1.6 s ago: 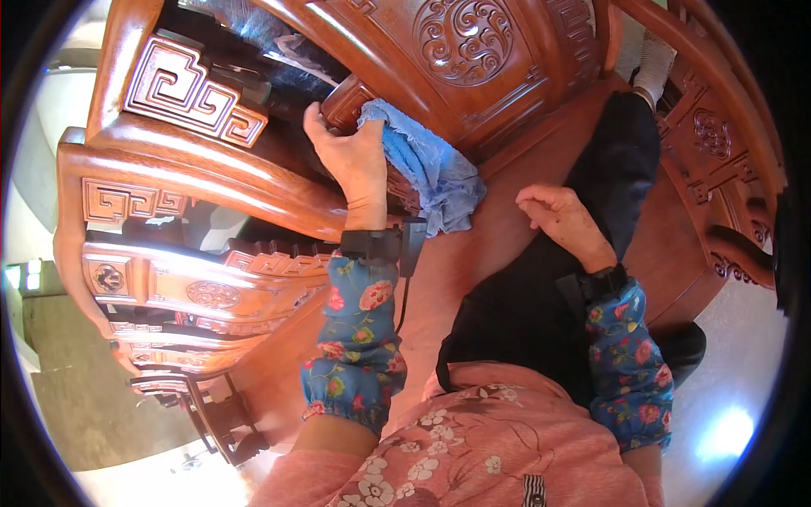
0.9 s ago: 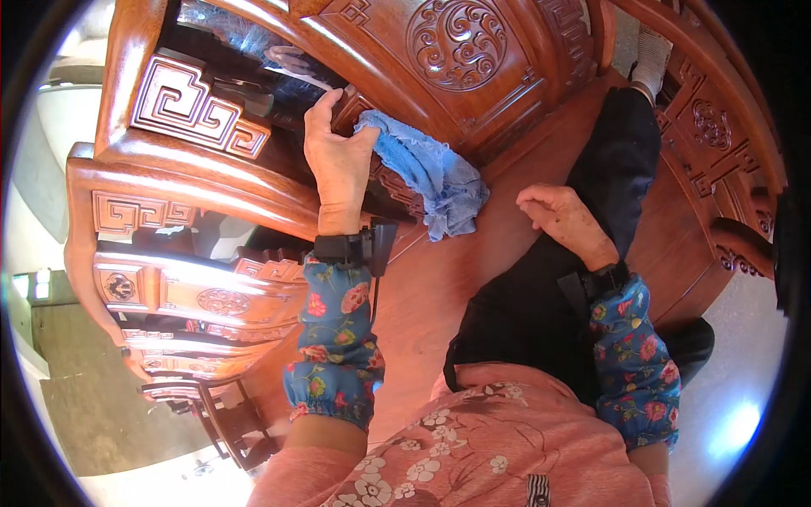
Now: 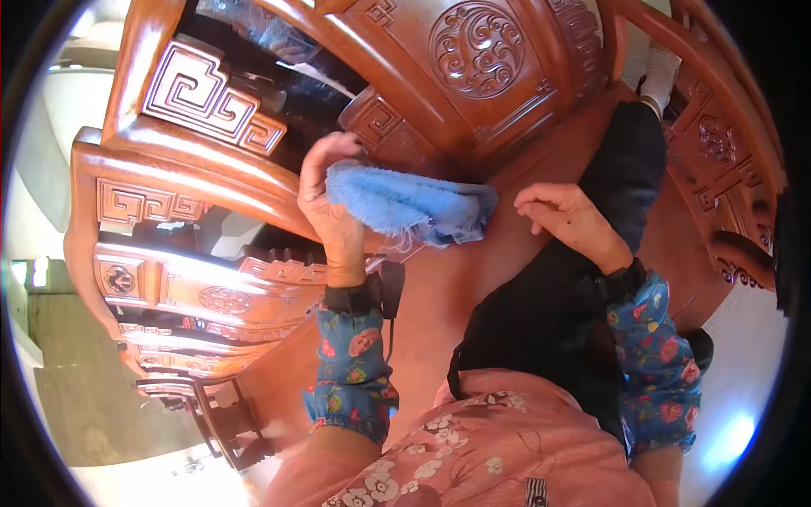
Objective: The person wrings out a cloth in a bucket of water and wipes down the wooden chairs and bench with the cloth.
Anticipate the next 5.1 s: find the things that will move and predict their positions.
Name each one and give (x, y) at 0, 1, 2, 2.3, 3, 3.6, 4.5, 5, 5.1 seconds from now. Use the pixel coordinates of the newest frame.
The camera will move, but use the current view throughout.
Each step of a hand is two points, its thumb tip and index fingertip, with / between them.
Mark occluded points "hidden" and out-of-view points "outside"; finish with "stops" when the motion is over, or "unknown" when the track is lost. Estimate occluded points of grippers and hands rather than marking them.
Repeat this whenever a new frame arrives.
blue cleaning cloth: (408, 203) (457, 253) (410, 185) (429, 194) (447, 198) (440, 192) (434, 186) (425, 196) (426, 192)
left hand: (360, 161)/(336, 134) (438, 249)/(440, 232) (363, 142)/(351, 139) (385, 154)/(367, 143) (415, 160)/(366, 140) (403, 158)/(367, 148) (391, 154)/(366, 142) (379, 159)/(365, 144) (380, 158)/(365, 144)
right hand: (526, 212)/(519, 211) (493, 258)/(489, 258) (571, 241)/(570, 237) (578, 232)/(577, 228) (579, 232)/(578, 228) (577, 233)/(576, 229) (576, 231)/(574, 227) stops

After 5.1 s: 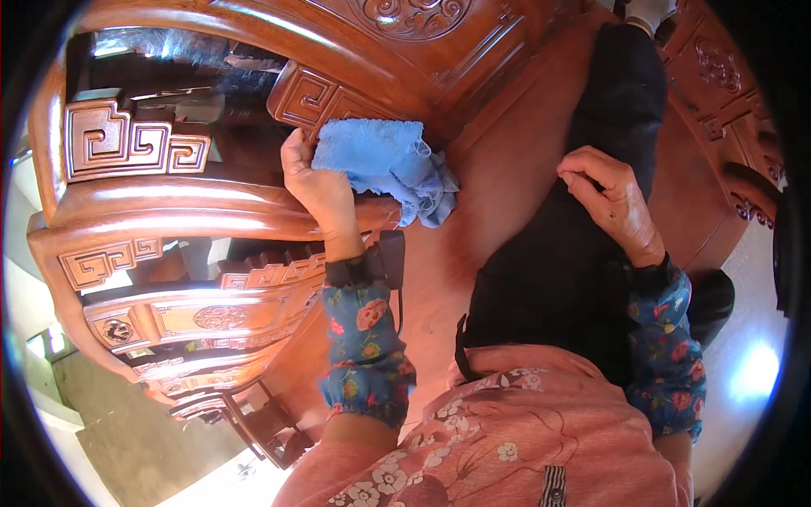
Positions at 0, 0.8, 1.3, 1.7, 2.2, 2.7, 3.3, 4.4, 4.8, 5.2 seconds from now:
left hand: (327, 136)/(307, 125) (353, 148)/(311, 133) (351, 155)/(310, 140) (350, 155)/(317, 140) (334, 137)/(312, 131) (335, 150)/(310, 127) (327, 149)/(305, 126) (346, 151)/(321, 136) (344, 155)/(320, 138) (339, 162)/(315, 141)

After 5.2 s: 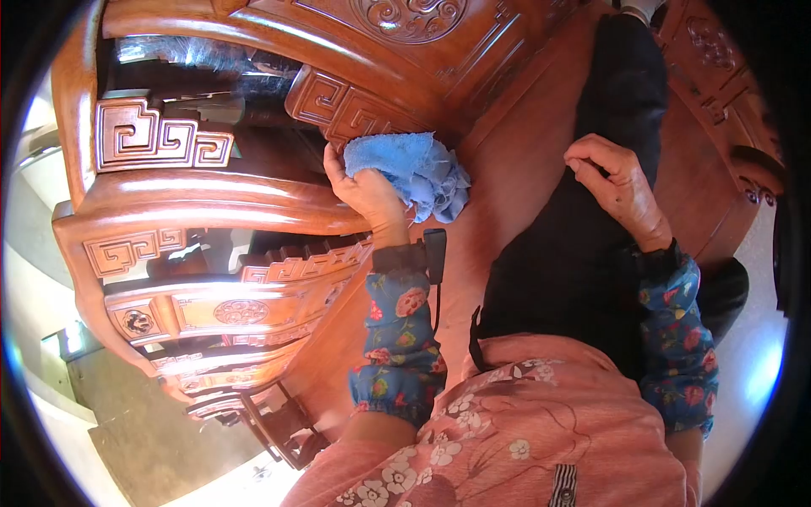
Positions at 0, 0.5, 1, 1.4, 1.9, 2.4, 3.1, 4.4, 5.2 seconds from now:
blue cleaning cloth: (411, 169) (410, 167) (414, 165) (413, 165) (415, 159) (432, 187) (418, 168) (415, 160) (417, 160)
left hand: (354, 159)/(331, 140) (356, 137)/(352, 122) (369, 139)/(345, 122) (365, 140)/(341, 125) (367, 132)/(343, 123) (404, 192)/(382, 175) (379, 154)/(355, 138) (380, 136)/(360, 122) (380, 136)/(357, 122)

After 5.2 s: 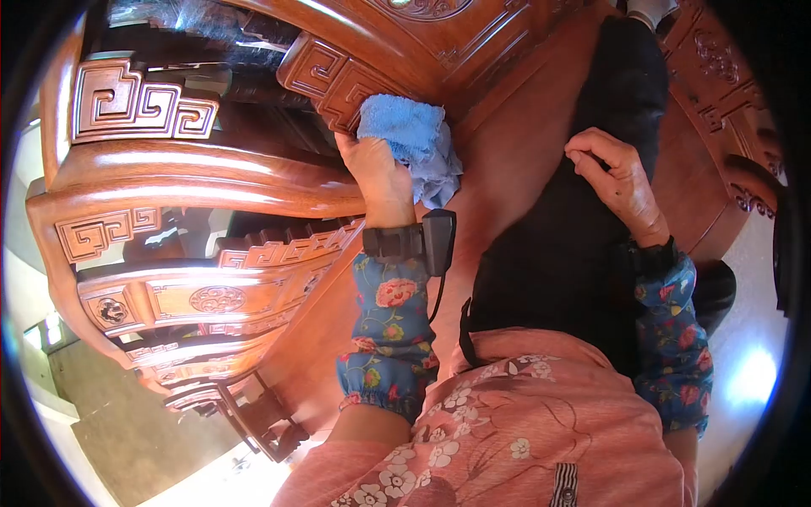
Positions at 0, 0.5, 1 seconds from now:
blue cleaning cloth: (412, 142) (405, 155) (398, 157)
left hand: (375, 115)/(351, 99) (355, 138)/(332, 119) (332, 159)/(323, 118)

